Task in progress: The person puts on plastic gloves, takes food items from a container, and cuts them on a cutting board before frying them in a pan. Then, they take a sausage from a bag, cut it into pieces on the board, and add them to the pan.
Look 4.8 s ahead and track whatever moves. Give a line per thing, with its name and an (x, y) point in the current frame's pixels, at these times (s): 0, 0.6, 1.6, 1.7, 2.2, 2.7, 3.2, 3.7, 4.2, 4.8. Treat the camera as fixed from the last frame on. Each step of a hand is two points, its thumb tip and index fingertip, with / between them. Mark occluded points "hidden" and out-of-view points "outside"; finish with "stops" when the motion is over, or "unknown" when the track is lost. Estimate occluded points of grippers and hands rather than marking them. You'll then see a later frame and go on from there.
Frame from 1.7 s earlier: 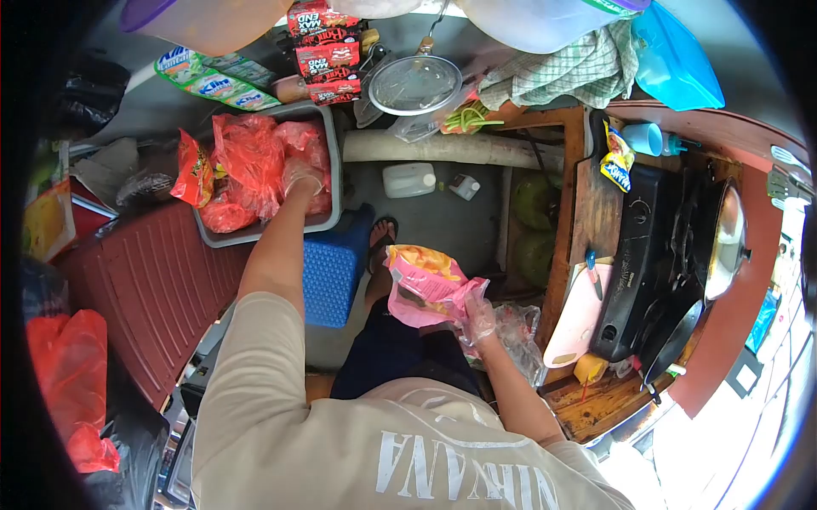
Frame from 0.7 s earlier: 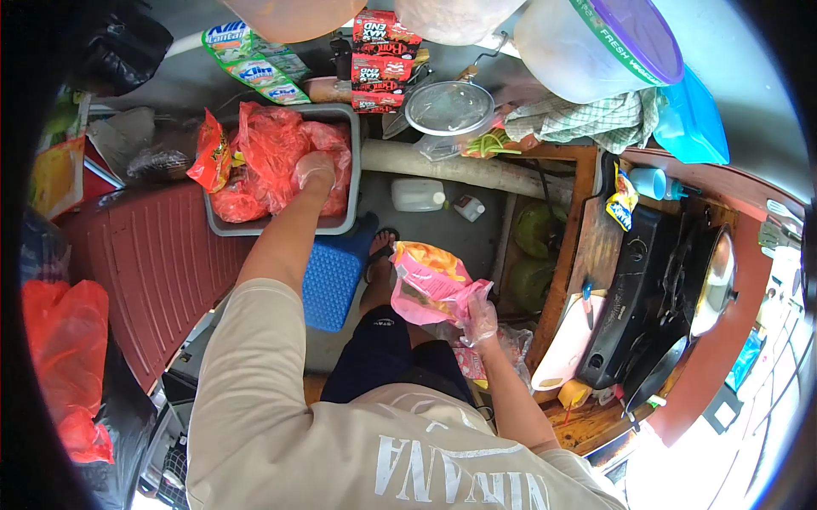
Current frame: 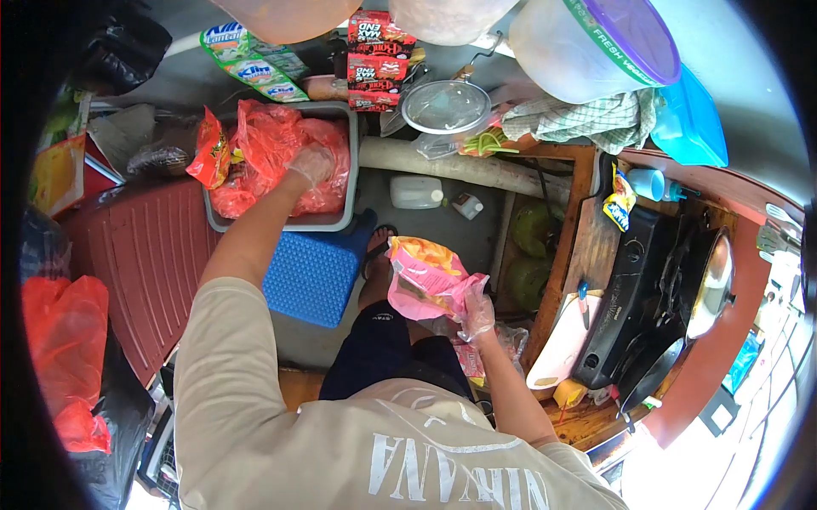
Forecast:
pink plastic food pouch: (428, 279) (425, 270) (274, 155) (300, 156) (341, 156) (341, 156) (341, 156) hidden hidden hidden
orange sausage: hidden hidden (256, 278) (262, 282) (372, 280) (563, 364) hidden hidden hidden (567, 360)
orange sausage: hidden hidden (206, 311) (212, 319) (304, 434) hidden hidden hidden hidden (611, 430)
blue-handled knife: (583, 303) (583, 303) (583, 303) (583, 303) (583, 303) (583, 303) (591, 322) (595, 333) stops
red plastic food bag: (313, 156) (290, 154) (290, 154) (290, 154) (290, 154) (290, 154) hidden hidden hidden hidden
left hand: (321, 163)/(319, 159) (321, 199)/(325, 192) (262, 282)/(252, 272) (268, 287)/(259, 276) (377, 297)/(379, 272) (525, 381)/(541, 368) (590, 327)/(600, 324) (567, 367)/(567, 362) (584, 471)/(588, 469) (579, 333)/(589, 333)
right hand: (455, 312)/(460, 288) (454, 290)/(461, 275) (335, 145)/(330, 148) (351, 162)/(351, 166) (409, 261)/(399, 258) (564, 347)/(553, 353) (558, 365)/(557, 362) (547, 376)/(547, 370) (543, 380)/(545, 374) (562, 363)/(561, 361)

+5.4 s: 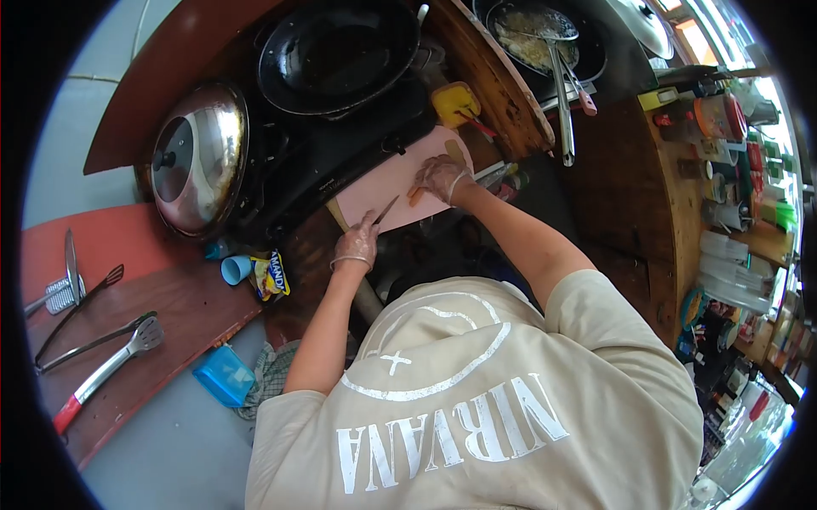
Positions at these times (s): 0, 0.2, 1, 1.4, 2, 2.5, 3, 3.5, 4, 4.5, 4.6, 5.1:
orange sausage: (414, 190) (412, 193) (412, 192) (412, 191) (413, 190) (427, 181) (438, 178) (492, 151) (520, 155) (529, 154) (530, 152) (532, 175)
orange sausage: (417, 196) (417, 197) (417, 196) (419, 195) (427, 183) stops
blue-handled knife: (380, 217) (394, 208) (398, 208) (403, 207) (375, 190) (390, 213) stops
left hand: (372, 230)/(374, 212) (382, 223)/(387, 209) (377, 227)/(386, 213) (386, 225)/(393, 212) (362, 211)/(369, 193) (426, 191)/(431, 178) (439, 197)/(429, 195) (465, 185)/(465, 173) (505, 188)/(501, 190) (493, 167)/(499, 177) (501, 163)/(509, 177) (520, 197)/(517, 199)
right hand: (428, 185)/(418, 183) (426, 184)/(421, 183) (427, 181)/(421, 181) (425, 177)/(425, 174) (430, 185)/(420, 174) (461, 220)/(461, 216) (438, 177)/(437, 178) (496, 134)/(489, 132) (515, 139)/(514, 143) (544, 135)/(528, 130) (544, 135)/(528, 129) (527, 142)/(531, 156)

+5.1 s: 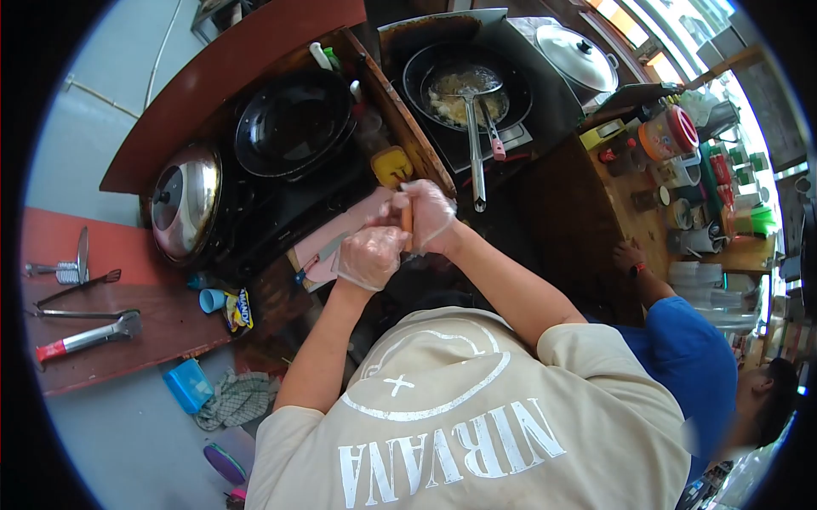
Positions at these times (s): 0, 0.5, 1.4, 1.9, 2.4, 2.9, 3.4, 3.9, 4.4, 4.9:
orange sausage: (407, 217) (412, 278) hidden hidden hidden (344, 236) stops
orange sausage: (352, 234) (352, 234) (352, 234) (352, 234) (352, 226) (328, 251) (284, 238) (327, 229) (361, 209) (383, 173)
left hand: (401, 237)/(399, 239) (378, 270)/(380, 271) (400, 279)/(400, 278) (408, 271)/(400, 260) (357, 239)/(360, 232) (334, 259)/(330, 255) (310, 240)/(299, 222) (322, 233)/(321, 212) (345, 223)/(343, 203) (349, 170)/(377, 186)
right hand: (403, 190)/(404, 201) (402, 275)/(411, 289) (445, 270)/(449, 282) (423, 261)/(434, 263) (406, 258)/(405, 262) (365, 243)/(372, 235) (312, 205)/(315, 201) (368, 158)/(364, 156) (385, 146)/(378, 139) (423, 134)/(406, 116)

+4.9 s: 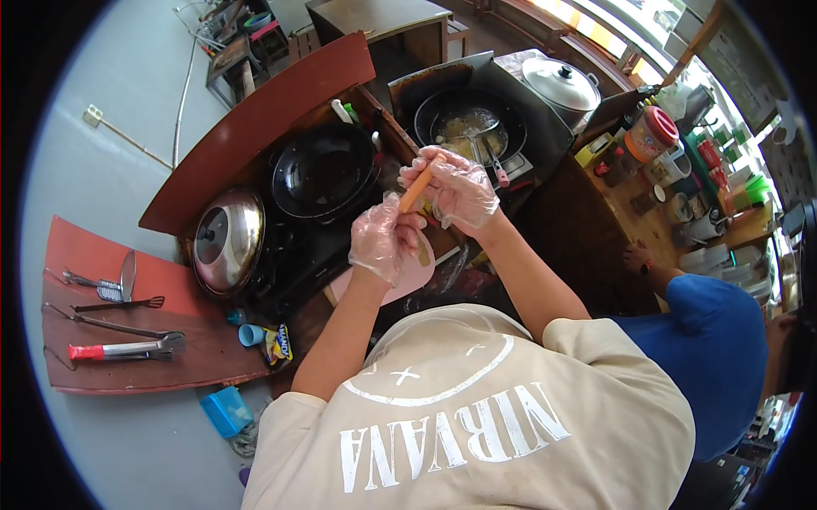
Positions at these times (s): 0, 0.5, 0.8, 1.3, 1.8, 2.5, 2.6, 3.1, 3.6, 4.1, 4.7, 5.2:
orange sausage: (419, 186) (440, 221) hidden hidden hidden hidden hidden hidden hidden hidden hidden hidden
blue-handled knife: (355, 291) (355, 291) (355, 291) (355, 291) (355, 291) (355, 291) (355, 291) (359, 289) (361, 285) (355, 303) (363, 302) (363, 310)
left hand: (389, 195)/(410, 207) (449, 238)/(440, 241) (445, 258)/(439, 258) (434, 284)/(439, 294) (436, 293)/(435, 293) (434, 305)/(427, 302) (434, 303)/(428, 303) (354, 311)/(347, 294) (347, 299)/(349, 288) (350, 308)/(357, 318) (360, 311)/(358, 313) (362, 319)/(361, 321)
right hand: (440, 163)/(427, 153) (429, 197)/(434, 213) (435, 252)/(441, 264) (481, 282)/(487, 296) (523, 288)/(524, 301) (514, 293)/(514, 304) (504, 292)/(505, 303) (440, 306)/(445, 305) (396, 273)/(392, 260) (380, 272)/(382, 263) (390, 256)/(392, 252) (373, 267)/(382, 266)

